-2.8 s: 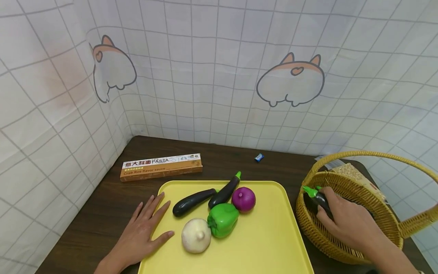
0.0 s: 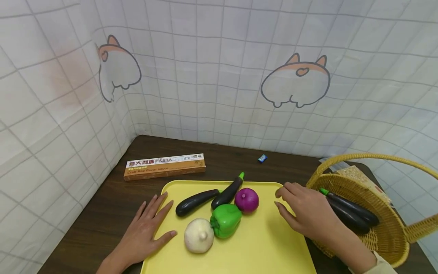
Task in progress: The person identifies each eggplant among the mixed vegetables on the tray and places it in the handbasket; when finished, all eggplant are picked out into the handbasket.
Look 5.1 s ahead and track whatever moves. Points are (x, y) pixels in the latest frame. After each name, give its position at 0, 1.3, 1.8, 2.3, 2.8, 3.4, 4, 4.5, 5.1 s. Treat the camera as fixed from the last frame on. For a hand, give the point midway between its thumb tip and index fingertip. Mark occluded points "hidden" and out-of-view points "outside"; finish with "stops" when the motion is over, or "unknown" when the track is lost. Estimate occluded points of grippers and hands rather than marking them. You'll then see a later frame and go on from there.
dark purple eggplant with green stem: (228, 193) (225, 195) (228, 194) (231, 179) (245, 180) (291, 191) (347, 196) (346, 193) (342, 194)
right hand: (274, 198) (223, 192) (223, 196) (222, 183) (236, 180) (271, 190) (323, 192) (324, 189) (324, 187)

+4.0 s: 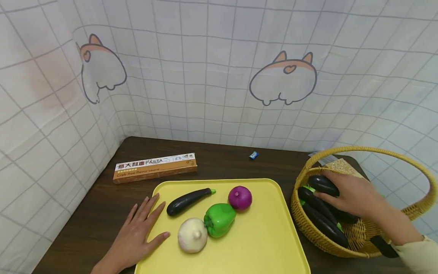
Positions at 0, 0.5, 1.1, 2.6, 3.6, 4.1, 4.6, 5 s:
dark purple eggplant with green stem: (188, 200) (188, 200) (188, 200) (188, 200) (188, 200) (188, 202) (194, 191) (213, 192)
right hand: (312, 186) (314, 183) (313, 181) (247, 190) (187, 195) (182, 203) (187, 191) (200, 193)

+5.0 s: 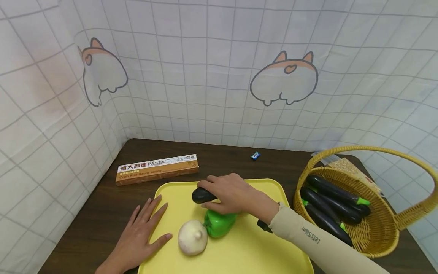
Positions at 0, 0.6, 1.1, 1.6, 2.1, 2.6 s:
dark purple eggplant with green stem: (214, 193) (256, 195) (312, 196) (326, 201) (325, 205) (326, 205)
right hand: (202, 195) (240, 195) (290, 190) (307, 192) (305, 196) (309, 193)

